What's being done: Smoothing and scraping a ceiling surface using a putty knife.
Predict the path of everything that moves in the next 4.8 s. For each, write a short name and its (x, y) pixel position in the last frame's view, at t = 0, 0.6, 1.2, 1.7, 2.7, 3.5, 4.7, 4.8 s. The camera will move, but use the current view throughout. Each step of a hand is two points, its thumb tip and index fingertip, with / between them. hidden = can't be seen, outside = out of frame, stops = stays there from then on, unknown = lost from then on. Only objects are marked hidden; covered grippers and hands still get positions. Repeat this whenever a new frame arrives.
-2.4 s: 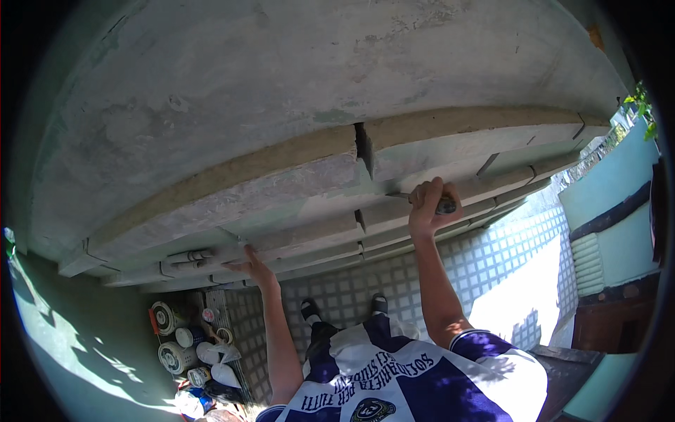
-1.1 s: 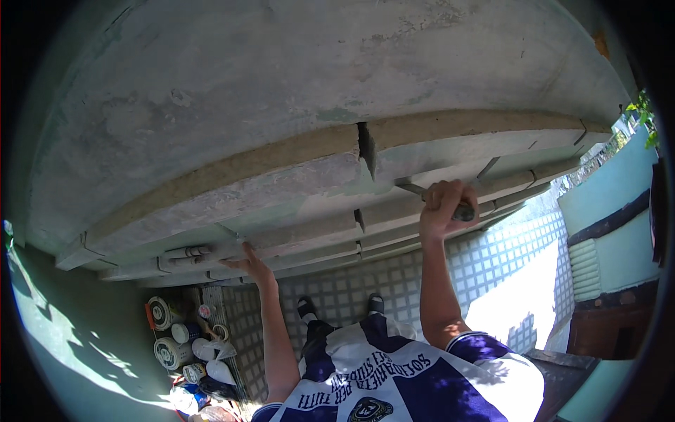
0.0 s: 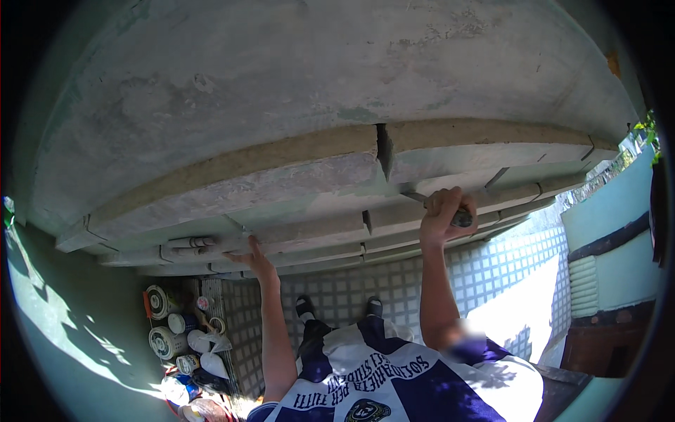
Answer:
right hand: (458, 190)/(452, 212) (461, 183)/(455, 205) (452, 182)/(449, 203) (448, 177)/(446, 199) (466, 186)/(460, 211) (459, 196)/(457, 215) stops

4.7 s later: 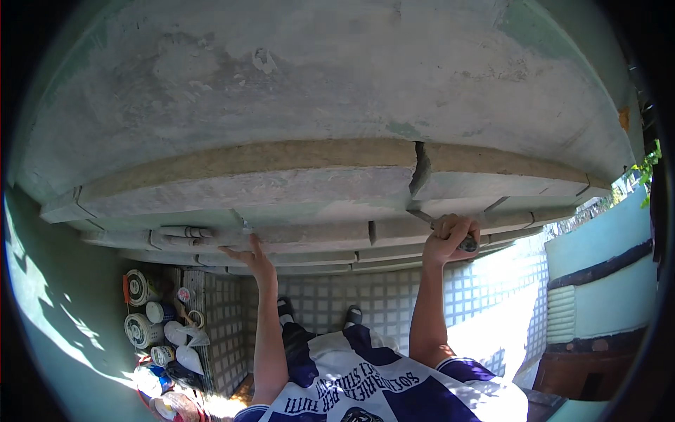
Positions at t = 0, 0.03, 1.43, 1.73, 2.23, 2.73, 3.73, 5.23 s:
right hand: (472, 225)/(465, 242) (471, 223)/(463, 240) (469, 220)/(461, 238) (472, 219)/(463, 239) (465, 212)/(457, 233) (459, 216)/(452, 235) (471, 223)/(460, 242) (463, 225)/(454, 244)

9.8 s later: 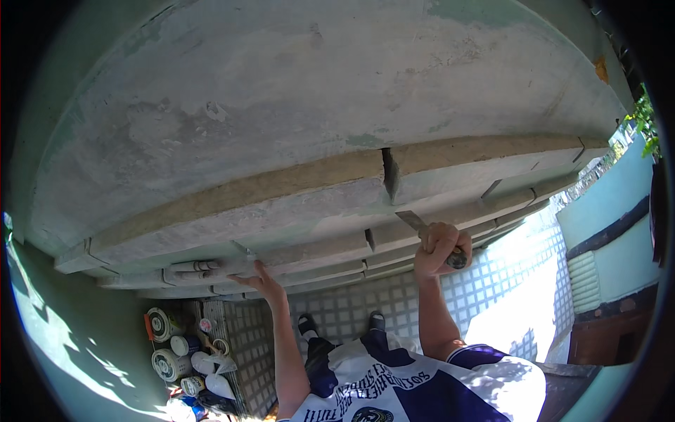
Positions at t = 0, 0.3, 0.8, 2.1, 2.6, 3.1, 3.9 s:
metal putty knife with dark handle: (425, 232) (430, 225) (434, 222) (428, 229) (423, 223) stops
left hand: (255, 261)/(227, 273) (255, 261)/(227, 273) (255, 260)/(226, 272) (230, 257)/(238, 271) (230, 257)/(240, 277) (232, 254)/(241, 273) (233, 253)/(240, 274)
right hand: (447, 223)/(442, 241) (456, 218)/(450, 237) (453, 211)/(450, 233) (436, 212)/(436, 231) (438, 205)/(435, 225) (434, 203)/(432, 223) (436, 209)/(432, 229)

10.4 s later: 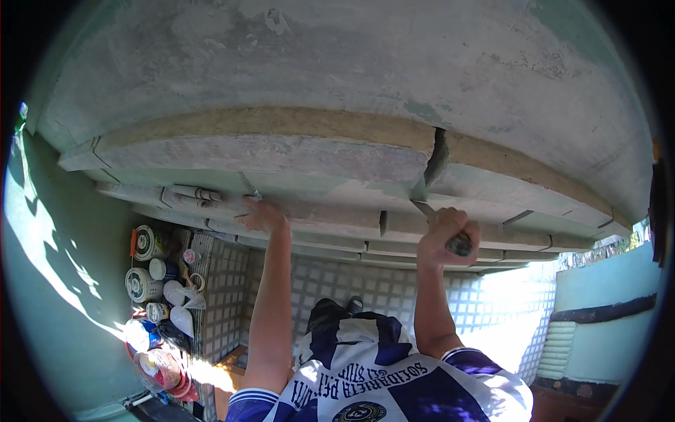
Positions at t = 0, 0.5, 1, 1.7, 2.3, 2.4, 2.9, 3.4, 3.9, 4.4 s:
metal putty knife with dark handle: (435, 219) (445, 229) (450, 227) (445, 238) (414, 256) (410, 259) (411, 259) (425, 251) (424, 260) (378, 266)
left hand: (244, 196)/(238, 220) (243, 196)/(237, 219) (243, 195)/(238, 217) (243, 193)/(237, 217) (252, 197)/(239, 217) (255, 196)/(241, 215) (258, 194)/(264, 201) (310, 254)/(276, 223) (369, 268)/(355, 231) (378, 301)/(375, 254)
right hand: (459, 214)/(451, 235) (464, 227)/(456, 244) (467, 215)/(457, 236) (440, 215)/(436, 233) (406, 273)/(416, 271) (401, 276)/(412, 275) (403, 280)/(417, 272) (428, 262)/(444, 254) (435, 274)/(450, 265) (393, 306)/(395, 307)

